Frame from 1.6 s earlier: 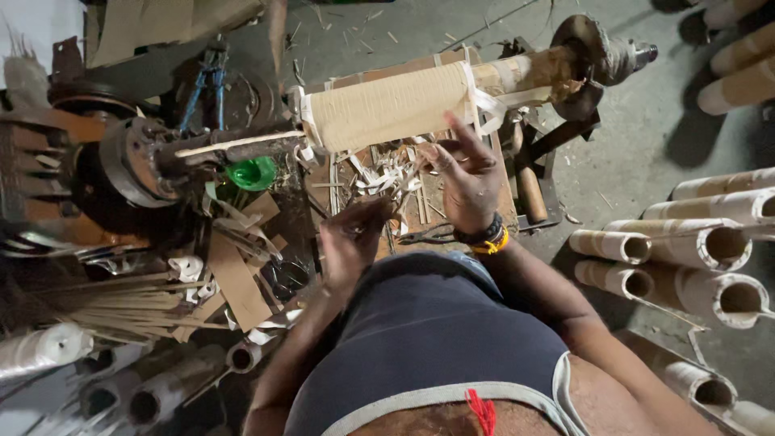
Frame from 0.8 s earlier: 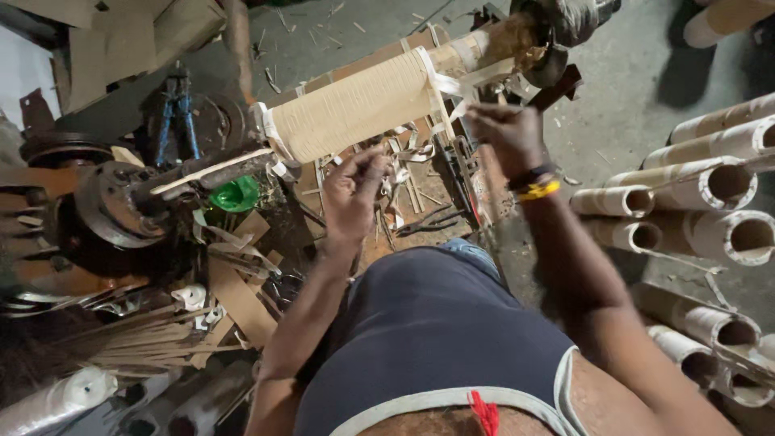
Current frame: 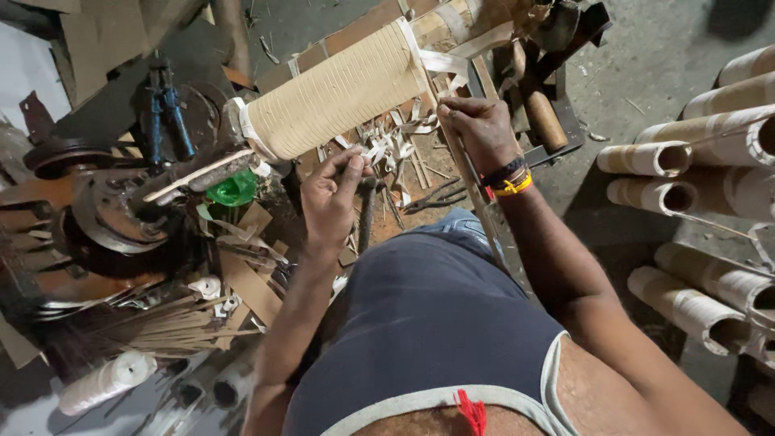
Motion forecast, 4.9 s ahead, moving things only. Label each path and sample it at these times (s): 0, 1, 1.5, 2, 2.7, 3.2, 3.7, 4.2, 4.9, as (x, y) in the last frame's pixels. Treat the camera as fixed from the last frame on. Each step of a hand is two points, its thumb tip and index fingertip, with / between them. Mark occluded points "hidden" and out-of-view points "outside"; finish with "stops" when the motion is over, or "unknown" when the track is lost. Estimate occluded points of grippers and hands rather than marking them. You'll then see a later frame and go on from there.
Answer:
white cloth tape: (446, 82) (439, 76) (483, 38) (378, 167) (422, 91) (415, 103) (454, 95) (475, 88) (430, 116)
long paper-covered lead strip: (466, 176) (456, 168) (458, 179) (451, 172) (447, 182) (449, 176) (452, 161) (464, 164) (442, 130)
left hand: (358, 161)/(362, 148) (453, 43)/(461, 42) (488, 41)/outside (330, 254)/(325, 234) (418, 105)/(433, 95) (401, 138)/(411, 139) (478, 115)/(489, 116) (488, 93)/(502, 111) (431, 95)/(443, 105)
right hand: (445, 110)/(439, 103) (447, 106)/(443, 98) (447, 109)/(442, 102) (448, 110)/(444, 104) (451, 104)/(448, 101) (452, 107)/(449, 104) (451, 115)/(448, 113) (459, 100)/(477, 99) (416, 157)/(429, 163)

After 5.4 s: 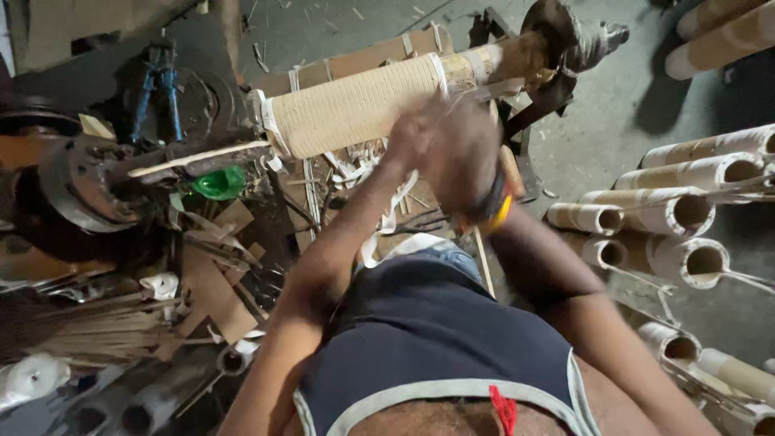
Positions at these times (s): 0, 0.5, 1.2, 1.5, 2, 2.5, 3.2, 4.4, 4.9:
white cloth tape: (397, 200) (451, 149) (452, 162) (448, 126) (449, 155) (453, 155) (452, 156) (440, 131) (440, 130)
long paper-covered lead strip: (481, 248) (467, 188) (469, 201) (471, 185) (472, 197) (471, 197) (470, 191) (469, 201) (471, 202)
left hand: (441, 128)/(443, 130) (442, 116)/(449, 123) (450, 122)/(452, 130) (452, 119)/(457, 116) (454, 117)/(454, 125) (453, 121)/(452, 123) (448, 124)/(449, 128) (432, 137)/(437, 144) (435, 137)/(437, 151)
right hand: (404, 125)/(413, 110) (440, 79)/(451, 80) (443, 78)/(450, 81) (445, 75)/(456, 75) (439, 71)/(449, 77) (437, 74)/(447, 78) (439, 75)/(445, 90) (443, 95)/(443, 101) (453, 105)/(445, 102)

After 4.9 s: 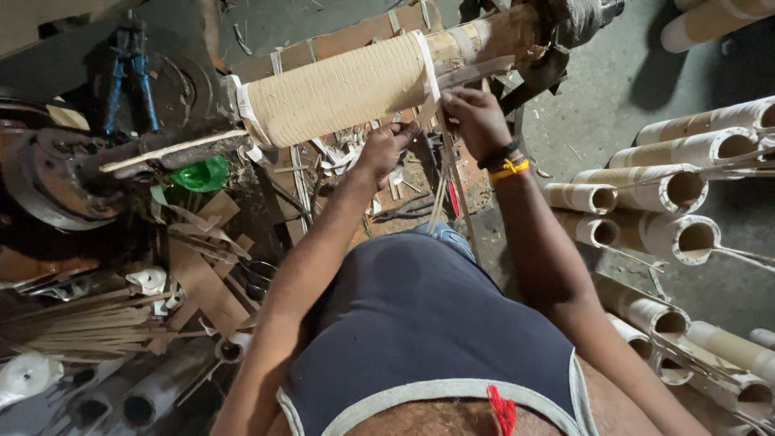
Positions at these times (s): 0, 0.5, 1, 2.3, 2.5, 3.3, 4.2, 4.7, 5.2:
white cloth tape: (427, 113) (425, 115) (428, 118) (409, 170) (389, 181) (427, 131) (440, 132) (411, 197) (431, 148)
long paper-covered lead strip: (460, 188) (457, 188) (458, 193) (455, 192) (464, 210) (462, 204) (464, 209) (461, 199) (466, 226)
left hand: (422, 120)/(425, 135) (418, 120)/(421, 135) (428, 134)/(434, 129) (437, 111)/(430, 108) (443, 110)/(440, 114) (416, 149)/(426, 143) (428, 129)/(437, 142) (444, 127)/(438, 125) (434, 157)/(439, 160)
right hand: (440, 86)/(432, 83) (443, 104)/(432, 102) (440, 113)/(435, 113) (373, 260)/(377, 256) (316, 375)/(311, 362) (439, 114)/(437, 114) (450, 133)/(468, 144) (334, 330)/(315, 320) (459, 129)/(444, 125)

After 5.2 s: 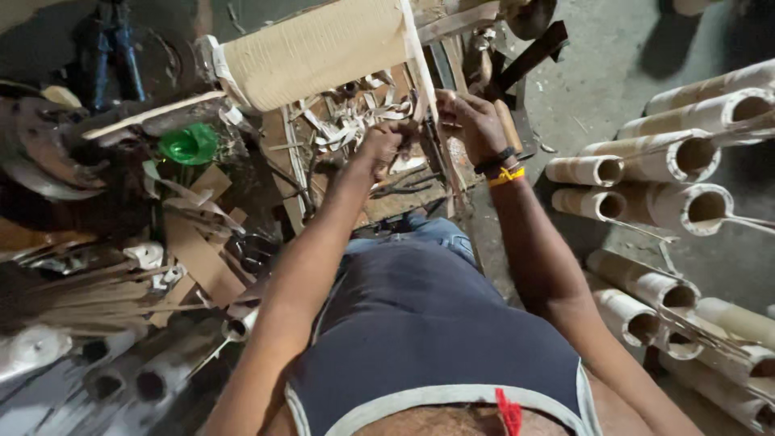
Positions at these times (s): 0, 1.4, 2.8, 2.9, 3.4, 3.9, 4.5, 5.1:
white cloth tape: (420, 111) (429, 115) (422, 143) (424, 146) (453, 179) (507, 161) (454, 141) (440, 177)
long paper-covered lead strip: (455, 188) (453, 187) (463, 196) (461, 196) (463, 208) (446, 154) (455, 199) (470, 210)
left hand: (424, 120)/(430, 123) (426, 124)/(431, 117) (414, 171)/(411, 166) (417, 178)/(414, 171) (457, 231)/(458, 227) (545, 224)/(528, 209) (429, 119)/(425, 110) (447, 159)/(438, 169)
right hand: (444, 84)/(430, 83) (432, 151)/(439, 147) (441, 114)/(437, 110) (441, 116)/(436, 111) (445, 127)/(438, 110) (449, 116)/(438, 134) (440, 138)/(449, 165) (488, 181)/(471, 174)

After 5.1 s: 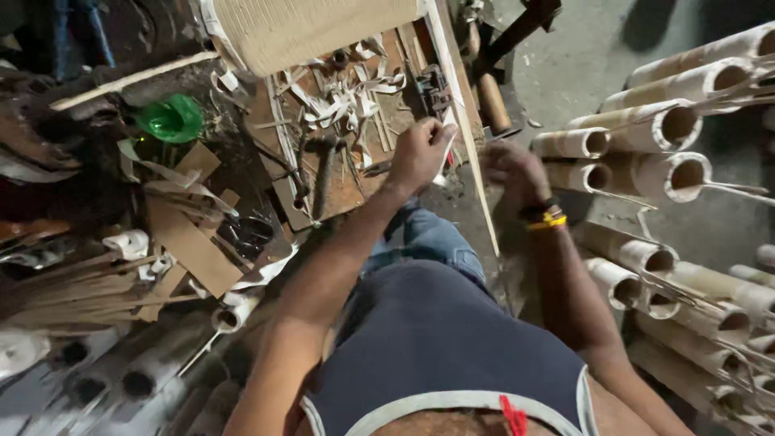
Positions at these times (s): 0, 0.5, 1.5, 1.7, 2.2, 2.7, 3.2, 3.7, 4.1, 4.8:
white cloth tape: (446, 148) (450, 127) (484, 134) (510, 139) (453, 165) (446, 151) (452, 155) (469, 154) (477, 155) (529, 182)
long paper-covered lead strip: (478, 182) (486, 191) (465, 145) (476, 172) (471, 193) (472, 186) (477, 187) (490, 196) (467, 167) (462, 169)
left hand: (454, 129)/(443, 140) (450, 148)/(445, 152) (525, 165)/(508, 158) (568, 179)/(553, 178) (463, 131)/(459, 131) (447, 160)/(438, 164) (456, 169)/(445, 174) (480, 170)/(473, 173) (513, 191)/(502, 191) (459, 117)/(451, 113)
right hand: (496, 151)/(476, 145) (457, 79)/(453, 80) (485, 137)/(475, 123) (490, 142)/(480, 130) (453, 167)/(442, 176) (480, 125)/(465, 131) (469, 153)/(464, 159) (488, 178)/(477, 155) (476, 167)/(478, 149) (516, 178)/(502, 161)

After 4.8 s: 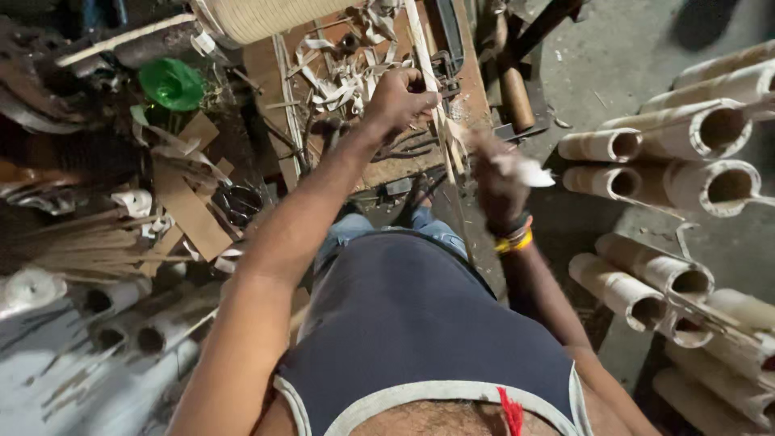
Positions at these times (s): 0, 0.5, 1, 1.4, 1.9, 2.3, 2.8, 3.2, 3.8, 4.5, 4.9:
white cloth tape: (503, 163) (427, 191) (460, 149) (447, 146) (452, 152) (451, 158) (452, 167) (450, 164) (447, 169) (456, 153) (456, 150)
long paper-covered lead strip: (446, 151) (469, 188) (471, 214) (463, 193) (464, 189) (464, 205) (463, 205) (464, 209) (467, 217) (452, 141) (468, 207)
left hand: (443, 95)/(437, 91) (461, 147)/(462, 147) (465, 153)/(462, 161) (444, 168)/(455, 154) (455, 152)/(457, 143) (440, 164)/(440, 151) (446, 169)/(447, 160) (445, 166)/(449, 164) (446, 182)/(440, 189) (482, 178)/(480, 176) (459, 141)/(451, 160)
right hand: (488, 158)/(477, 140) (412, 229)/(406, 214) (455, 118)/(452, 124) (448, 118)/(445, 127) (457, 147)/(467, 143) (461, 161)/(466, 158) (447, 191)/(452, 176) (454, 198)/(449, 187) (464, 162)/(459, 154) (469, 174)/(469, 157) (472, 168)/(463, 172)

